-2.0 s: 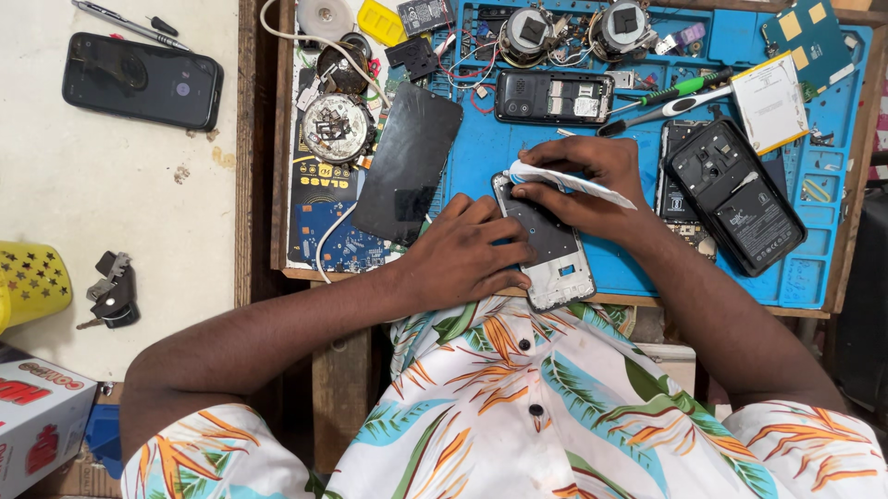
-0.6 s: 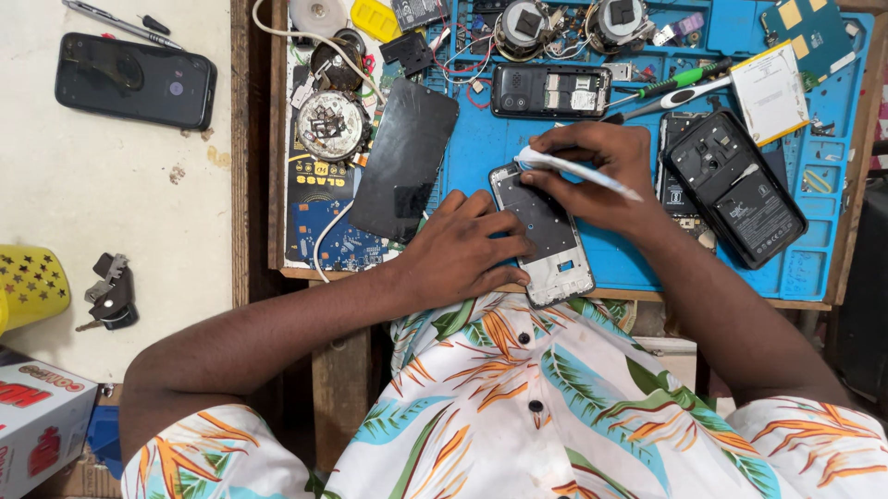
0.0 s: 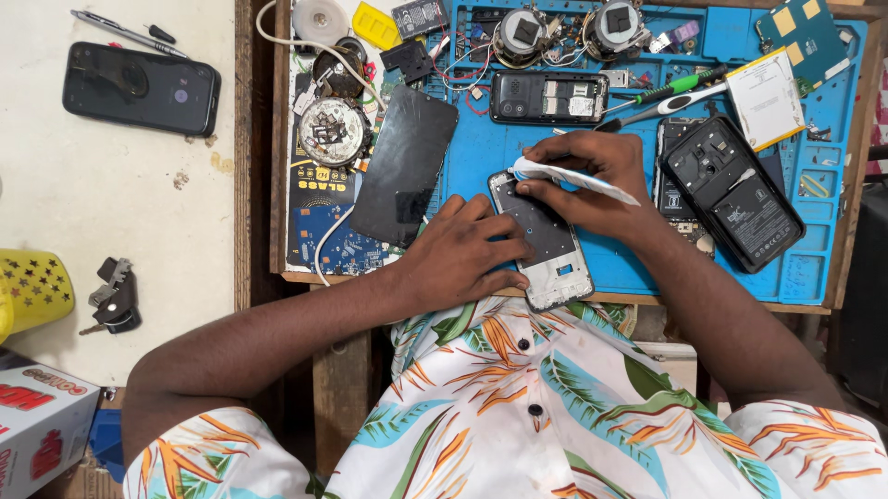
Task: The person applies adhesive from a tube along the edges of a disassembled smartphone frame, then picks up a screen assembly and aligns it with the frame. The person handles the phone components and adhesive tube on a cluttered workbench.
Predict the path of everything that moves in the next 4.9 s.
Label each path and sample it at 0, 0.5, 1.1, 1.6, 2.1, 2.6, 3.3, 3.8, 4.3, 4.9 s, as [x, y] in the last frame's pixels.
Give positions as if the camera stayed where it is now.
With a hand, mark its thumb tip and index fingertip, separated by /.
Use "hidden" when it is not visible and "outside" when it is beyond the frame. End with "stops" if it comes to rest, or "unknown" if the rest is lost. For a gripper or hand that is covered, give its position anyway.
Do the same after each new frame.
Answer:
white and blue adhesive tube: [574, 179] [592, 170] [594, 170] [598, 167] [602, 165] [614, 162] [619, 162] [622, 150] [619, 148] [618, 156]
black and silver smartphone frame: [541, 240] [540, 238] [542, 237] [541, 236] [541, 236] [541, 235] [541, 234] [541, 227] [534, 218] [535, 217]
left hand: [524, 291]/[523, 258] [524, 291]/[523, 259] [523, 292]/[524, 260] [524, 292]/[523, 259] [524, 293]/[526, 259] [524, 292]/[524, 259] [531, 262]/[528, 239] [531, 226]/[525, 180] [525, 217]/[519, 165] [523, 177]/[527, 153]
right hand: [523, 185]/[535, 157] [539, 180]/[550, 150] [543, 178]/[551, 149] [547, 179]/[553, 149] [547, 177]/[556, 147] [558, 173]/[567, 143] [565, 169]/[575, 140] [566, 161]/[573, 131] [564, 166]/[571, 137] [560, 172]/[571, 146]

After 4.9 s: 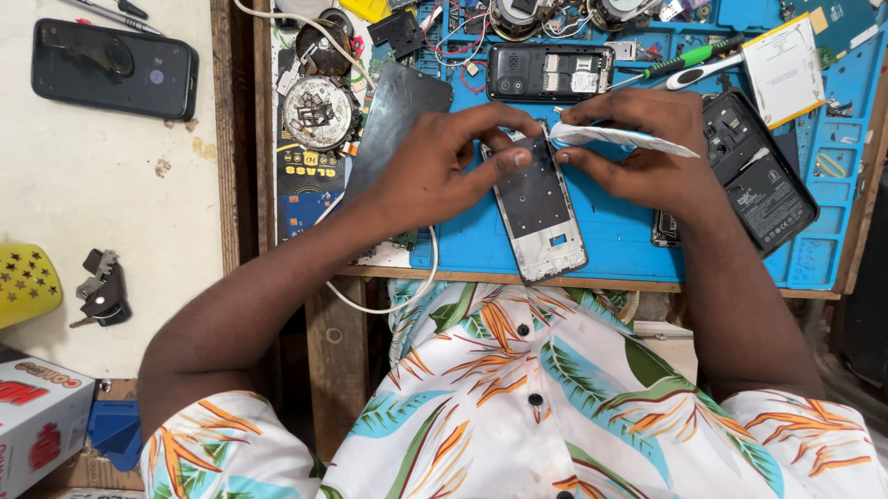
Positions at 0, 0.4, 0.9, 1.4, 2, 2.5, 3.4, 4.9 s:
white and blue adhesive tube: [623, 137] [622, 145] [620, 150] [627, 143] [618, 124] [621, 127] [621, 124] [668, 134]
left hand: [522, 161]/[526, 136] [503, 142]/[522, 104] [474, 96]/[491, 102] [490, 139]/[478, 111] [527, 189]/[533, 153] [527, 190]/[533, 154] [527, 190]/[533, 154] [512, 247]/[577, 140]
right hand: [562, 155]/[573, 128] [564, 159]/[574, 130] [561, 161]/[570, 128] [566, 154]/[578, 126] [570, 129]/[572, 115] [574, 131]/[576, 119] [577, 128]/[579, 121] [602, 112]/[617, 84]

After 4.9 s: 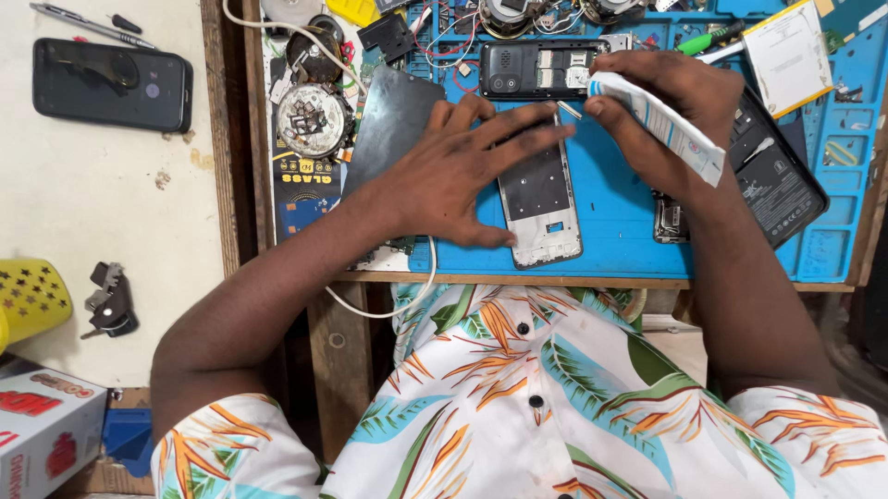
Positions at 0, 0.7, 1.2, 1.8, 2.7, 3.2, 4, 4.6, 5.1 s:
white and blue adhesive tube: [659, 122] [703, 111] [494, 259] [488, 255] [481, 259] [487, 256] [528, 237] [545, 226] [576, 206]
black and silver smartphone frame: [537, 189] [535, 193] [511, 187] [507, 194] [508, 197] [511, 195] stops
left hand: [504, 243]/[565, 132] [524, 248]/[527, 87] [455, 259]/[438, 189] [454, 264]/[435, 198] [473, 261]/[427, 200] [468, 261]/[425, 199] [465, 265]/[435, 194] stops
right hand: [591, 101]/[604, 72] [627, 78]/[650, 38] [464, 245]/[469, 215] [474, 248]/[473, 225] [477, 255]/[471, 233] [487, 249]/[480, 232] [527, 222]/[522, 210] [540, 214]/[541, 198] [573, 192]/[578, 177]

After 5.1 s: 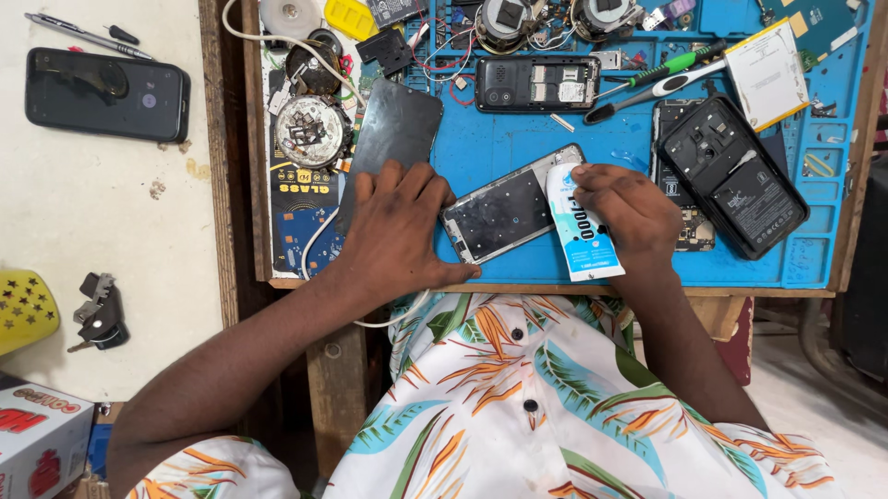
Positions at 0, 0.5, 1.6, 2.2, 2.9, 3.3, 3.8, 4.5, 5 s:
white and blue adhesive tube: [580, 222] [590, 216] [570, 230] [565, 235] [569, 227] [577, 223] [576, 227] [562, 231] [573, 228]
right hand: [576, 208]/[582, 193] [589, 197]/[593, 186] [560, 211]/[566, 201] [554, 215]/[559, 207] [559, 207]/[568, 200] [561, 204]/[569, 199] [560, 204]/[569, 202] [549, 218]/[555, 209] [554, 209]/[563, 205]

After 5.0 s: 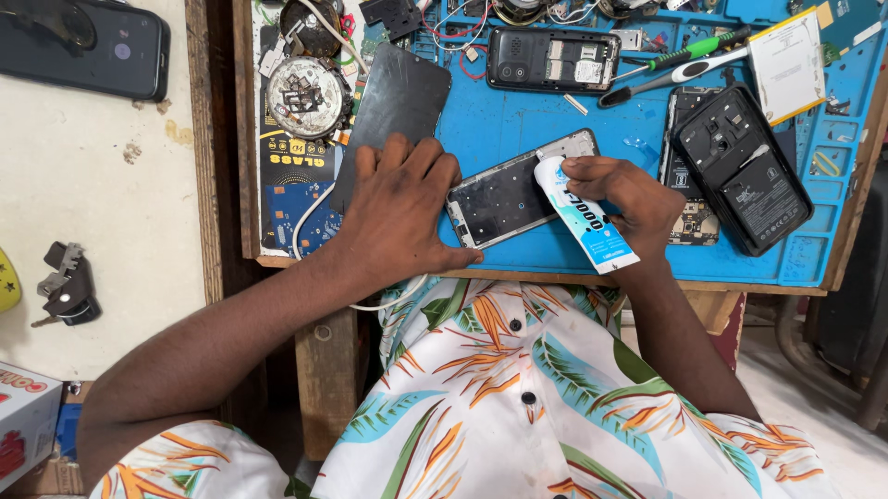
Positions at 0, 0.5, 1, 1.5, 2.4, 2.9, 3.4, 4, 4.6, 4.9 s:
white and blue adhesive tube: [584, 213] [590, 206] [594, 208] [599, 208] [612, 199] [636, 181] [650, 185] [674, 181] [596, 154] [593, 155]
left hand: [473, 259]/[447, 185] [473, 259]/[447, 185] [474, 260]/[448, 184] [474, 260]/[448, 185] [474, 259]/[448, 185] [474, 262]/[446, 186] [477, 261]/[447, 185] [497, 237]/[494, 197] [477, 258]/[495, 245] [476, 260]/[492, 248]
right hand: [566, 192]/[576, 188] [574, 188]/[584, 181] [581, 187]/[590, 182] [583, 188]/[593, 181] [602, 176]/[611, 175] [624, 153]/[636, 161] [612, 159]/[641, 170] [625, 156]/[658, 152] [560, 136]/[571, 120] [555, 141]/[565, 122]

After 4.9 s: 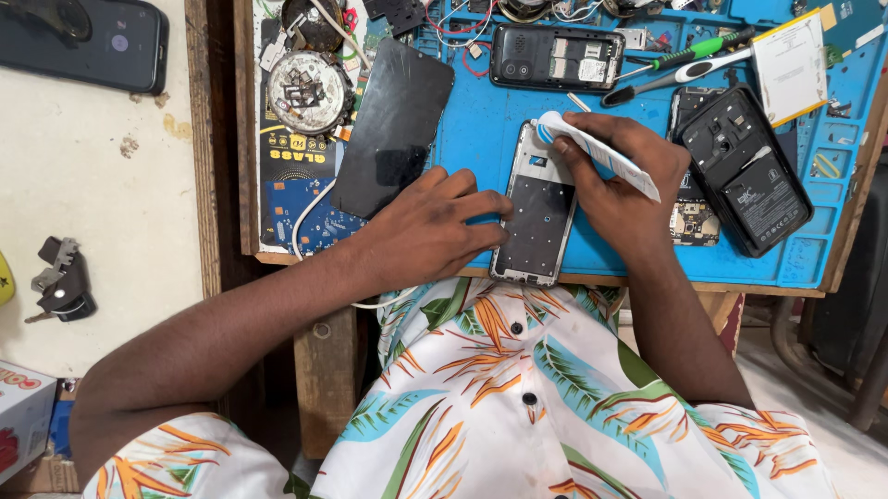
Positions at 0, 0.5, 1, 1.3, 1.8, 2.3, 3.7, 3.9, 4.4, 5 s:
white and blue adhesive tube: [599, 152] [594, 157] [594, 160] [614, 163] [622, 168] [672, 176] [650, 203] stops
black and silver smartphone frame: [538, 204] [539, 204] [539, 204] [540, 203] [541, 204] [542, 202] [531, 172] stops
left hand: [480, 257]/[496, 245] [478, 249]/[496, 243] [481, 249]/[495, 241] [479, 246]/[496, 241] [481, 249]/[496, 239] [478, 248]/[497, 237] [503, 246]/[493, 203] [497, 273]/[492, 203] [494, 264]/[490, 206] [495, 262]/[492, 204]
right hand: [562, 138]/[572, 119] [566, 140]/[575, 122] [560, 144]/[573, 125] [584, 145]/[593, 131] [594, 147]/[608, 136] [627, 161]/[641, 156] [602, 212]/[605, 199] stops

